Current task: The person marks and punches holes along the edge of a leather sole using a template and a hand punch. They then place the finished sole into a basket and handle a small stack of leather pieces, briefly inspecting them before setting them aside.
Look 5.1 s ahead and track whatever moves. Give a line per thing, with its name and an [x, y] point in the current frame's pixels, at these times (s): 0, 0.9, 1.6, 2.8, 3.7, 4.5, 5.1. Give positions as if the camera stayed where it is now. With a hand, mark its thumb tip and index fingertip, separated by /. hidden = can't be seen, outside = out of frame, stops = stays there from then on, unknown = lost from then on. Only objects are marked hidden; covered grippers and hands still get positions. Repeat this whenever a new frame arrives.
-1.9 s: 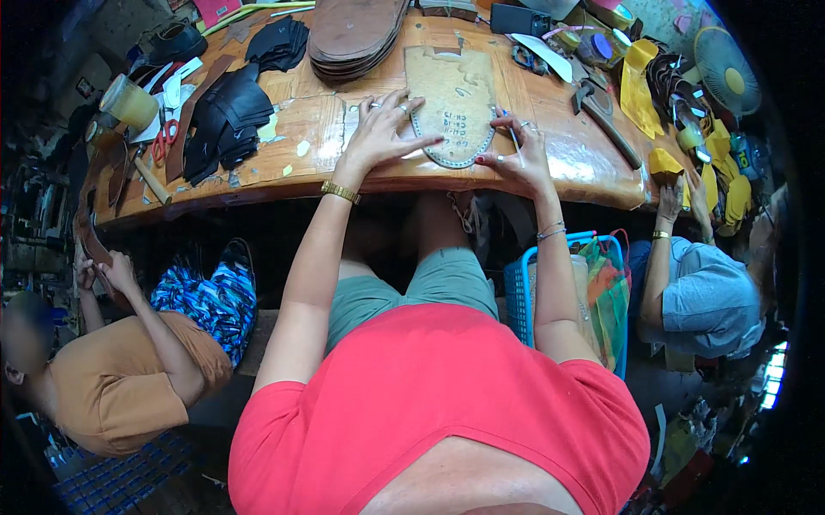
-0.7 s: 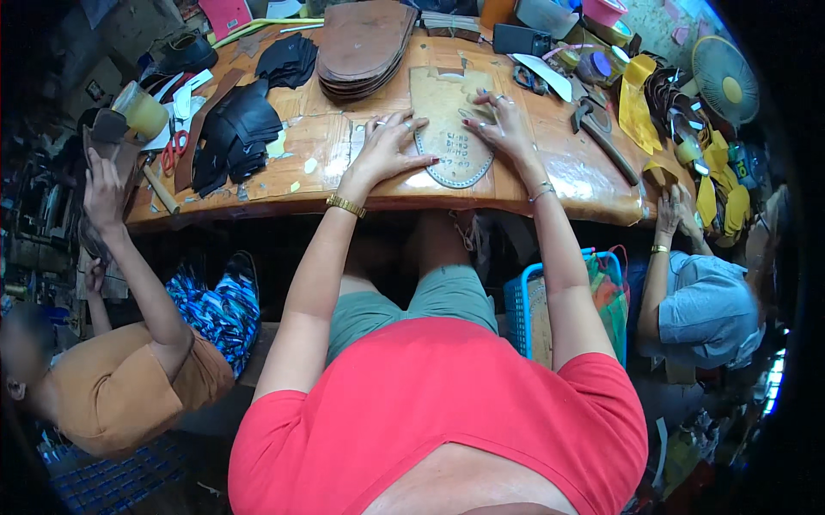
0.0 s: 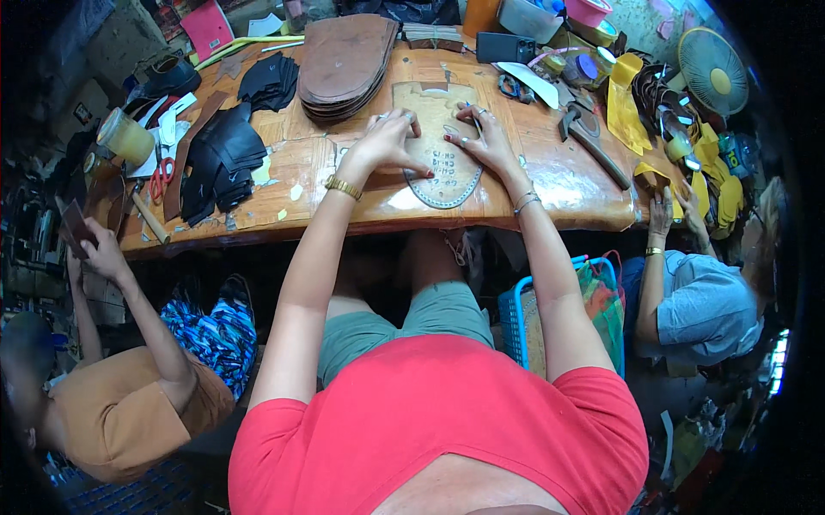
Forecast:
thin silver marking pen: [474, 121] [491, 65] [407, 59] [430, 63] [459, 65] [490, 71] [507, 136]
left hand: [428, 174]/[414, 133] [445, 168]/[457, 111] [447, 171]/[443, 118] [450, 172]/[445, 113] [449, 172]/[456, 112] stops
right hand: [449, 137]/[462, 120] [480, 57]/[466, 67] [397, 73]/[400, 71] [424, 76]/[426, 71] [455, 79]/[454, 76] [483, 78]/[483, 78] [499, 130]/[497, 136]

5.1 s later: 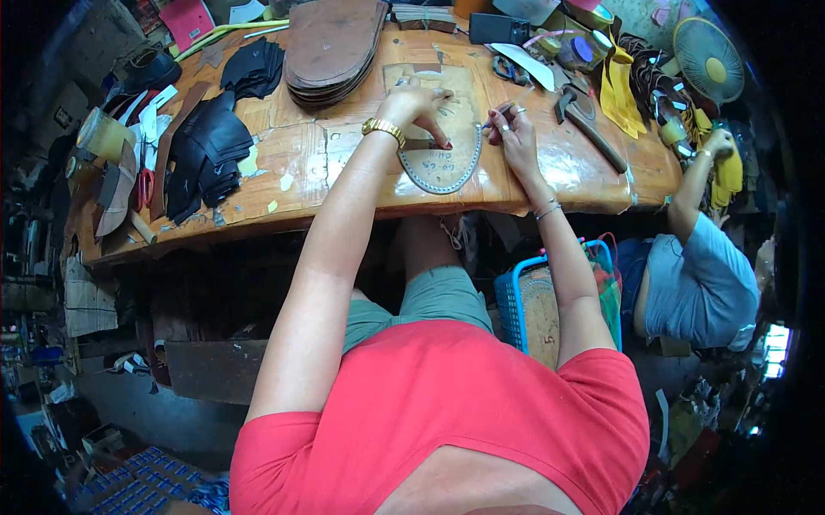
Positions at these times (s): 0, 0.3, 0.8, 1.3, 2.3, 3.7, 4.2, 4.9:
thin silver marking pen: [503, 118] [494, 120] [494, 123] [496, 127] [491, 143] [484, 151] [487, 152] [473, 160]
right hand: [495, 112]/[493, 118] [482, 117]/[482, 120] [482, 123]/[485, 125] [486, 128]/[486, 133] [477, 144]/[478, 148] [473, 147]/[471, 155] [472, 148]/[471, 158] [462, 158]/[460, 166]

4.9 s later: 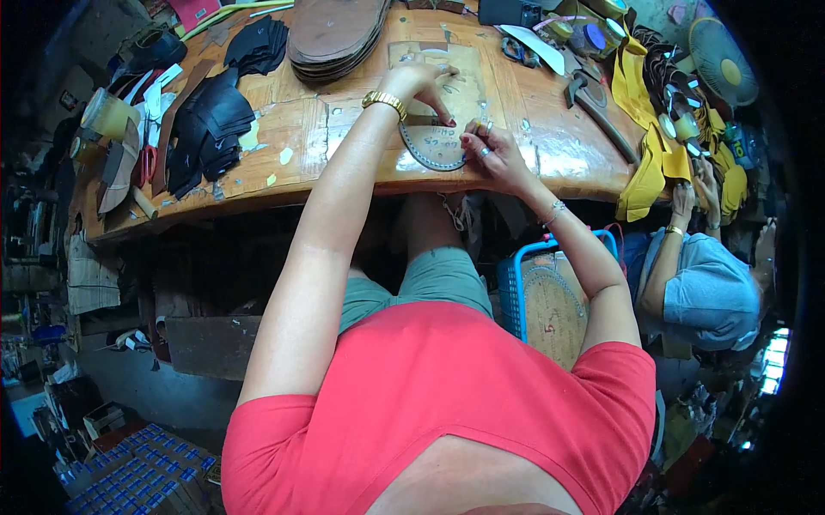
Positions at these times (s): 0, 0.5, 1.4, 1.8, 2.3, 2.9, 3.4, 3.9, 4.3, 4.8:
thin silver marking pen: [478, 139] [469, 145] [456, 134] [455, 126] [450, 132] [440, 137] [439, 109] [424, 123] [427, 108] [431, 98]
left hand: [447, 129]/[457, 72] [445, 126]/[455, 69] [442, 125]/[454, 68] [442, 121]/[455, 69] [442, 123]/[458, 68] [424, 113]/[446, 72] [422, 111]/[445, 71] [419, 109]/[443, 72] [415, 102]/[427, 73] [399, 118]/[408, 91]
right hand: [467, 137]/[465, 145] [456, 145]/[458, 152] [445, 145]/[446, 150] [442, 138]/[442, 146] [436, 141]/[439, 148] [425, 143]/[430, 145] [424, 127]/[424, 130] [414, 128]/[418, 128] [416, 114]/[415, 124] [417, 111]/[417, 123]

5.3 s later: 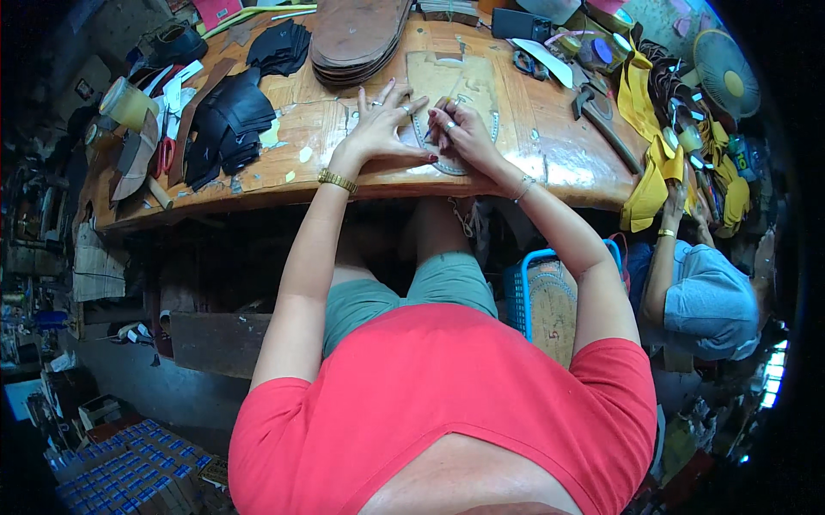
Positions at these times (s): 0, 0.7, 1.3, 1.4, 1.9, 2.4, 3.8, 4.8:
thin silver marking pen: [445, 108] [429, 111] [421, 109] [421, 109] [429, 102] hidden [431, 85] [517, 69]
left hand: [428, 163]/[426, 100] [425, 162]/[417, 89] [428, 163]/[412, 81] stops
right hand: [433, 112]/[430, 125] [419, 117]/[421, 116] [413, 119]/[415, 117] [414, 120]/[416, 118] [417, 107]/[418, 108] [411, 117]/[410, 114] [420, 91]/[417, 91] [504, 65]/[492, 63]

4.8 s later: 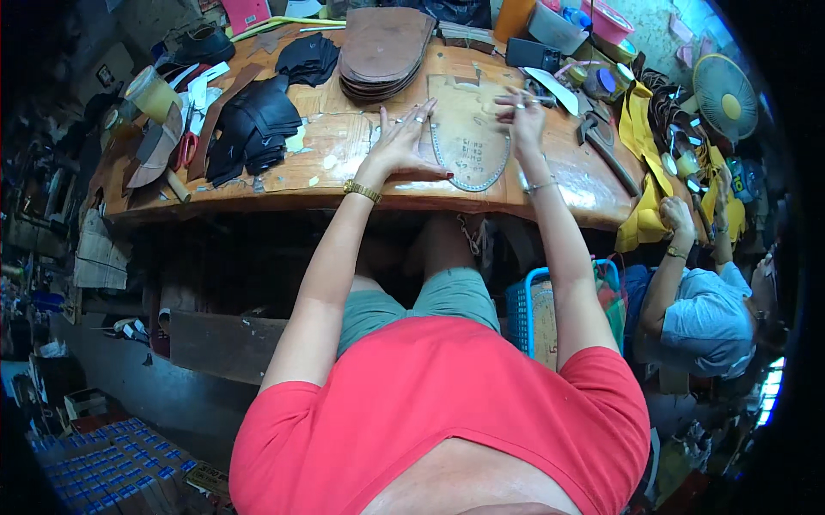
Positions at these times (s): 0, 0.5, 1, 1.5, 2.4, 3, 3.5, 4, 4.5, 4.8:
tan cardboard template marked 6: [469, 131] [471, 132] [485, 118] [540, 144] [540, 150] [554, 170] [615, 334] [590, 335] [560, 356] [556, 352]
brown leather piece: hidden hidden [465, 136] [465, 136] [427, 33] [395, 42] stops
thin silver marking pen: [528, 97] [521, 127] [525, 134] [581, 170] [584, 178] [596, 205] [638, 383] [650, 399] [645, 396] [642, 394]
left hand: [446, 180]/[431, 99] [448, 167]/[432, 95] [482, 120]/[444, 77] [464, 129]/[434, 107] [399, 15]/outside [457, 76]/[456, 55] [553, 286]/[567, 275] [575, 313]/[591, 302] [552, 323]/[578, 305] [540, 320]/[560, 297]
right hand: [517, 92]/[506, 90] [505, 124]/[509, 120] [504, 126]/[518, 120] [565, 154]/[576, 153] [566, 156]/[574, 157] [579, 185]/[589, 185] [635, 356]/[640, 360] [649, 382]/[651, 388] [572, 365]/[589, 362] [574, 357]/[589, 355]

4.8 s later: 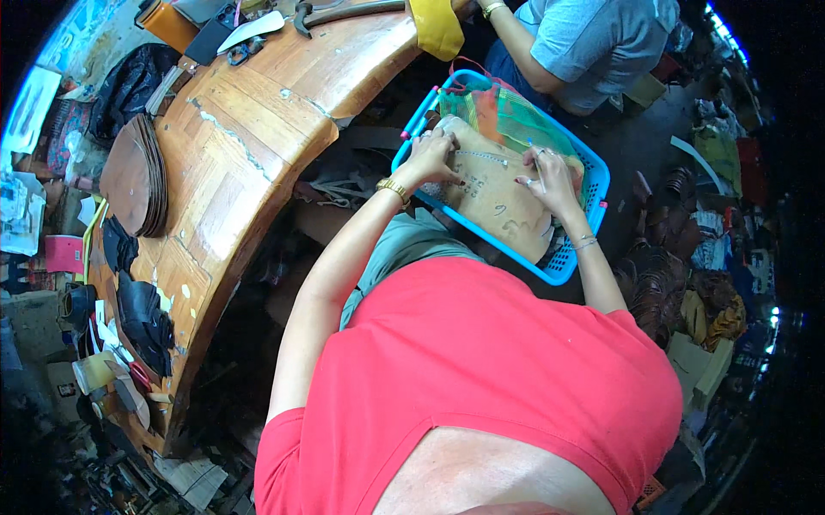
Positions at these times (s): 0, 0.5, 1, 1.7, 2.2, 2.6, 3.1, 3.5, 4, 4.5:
tan cardboard template marked 6: [498, 193] [554, 177] [619, 159] [634, 150] [531, 155] [496, 190] [491, 201] [491, 183] [428, 86] [532, 114]
thin silver marking pen: [616, 147] [607, 150] [682, 191] [682, 165] [585, 133] hidden hidden hidden hidden [637, 175]
stack of tan cardboard templates: [494, 185] [546, 171] [610, 146] [625, 137] [515, 142] [488, 187] [486, 195] [487, 177] [417, 81] [521, 105]
tan cardboard template with handwriting: hidden [490, 199] [491, 201] [500, 95] [504, 148] hidden hidden hidden hidden hidden
large orange-brown templates: hidden hidden hidden [495, 199] [495, 199] [495, 199] [487, 182] [479, 168] [408, 74] [526, 80]
left hand: [459, 183]/[453, 147] [485, 153]/[481, 123] [482, 182]/[490, 147] [425, 92]/[423, 95] [505, 195]/[511, 170] [459, 221]/[469, 207] [436, 193]/[440, 167] [454, 183]/[431, 114] [367, 94]/[305, 50] [478, 95]/[437, 36]
right hand: [520, 179]/[529, 163] [576, 156]/[594, 158] [656, 156]/[672, 166] [668, 150]/[678, 153] [553, 119]/[567, 119] [493, 158]/[499, 148] [490, 171]/[508, 157] [512, 170]/[536, 164] [616, 120]/[599, 109] [600, 161]/[614, 134]

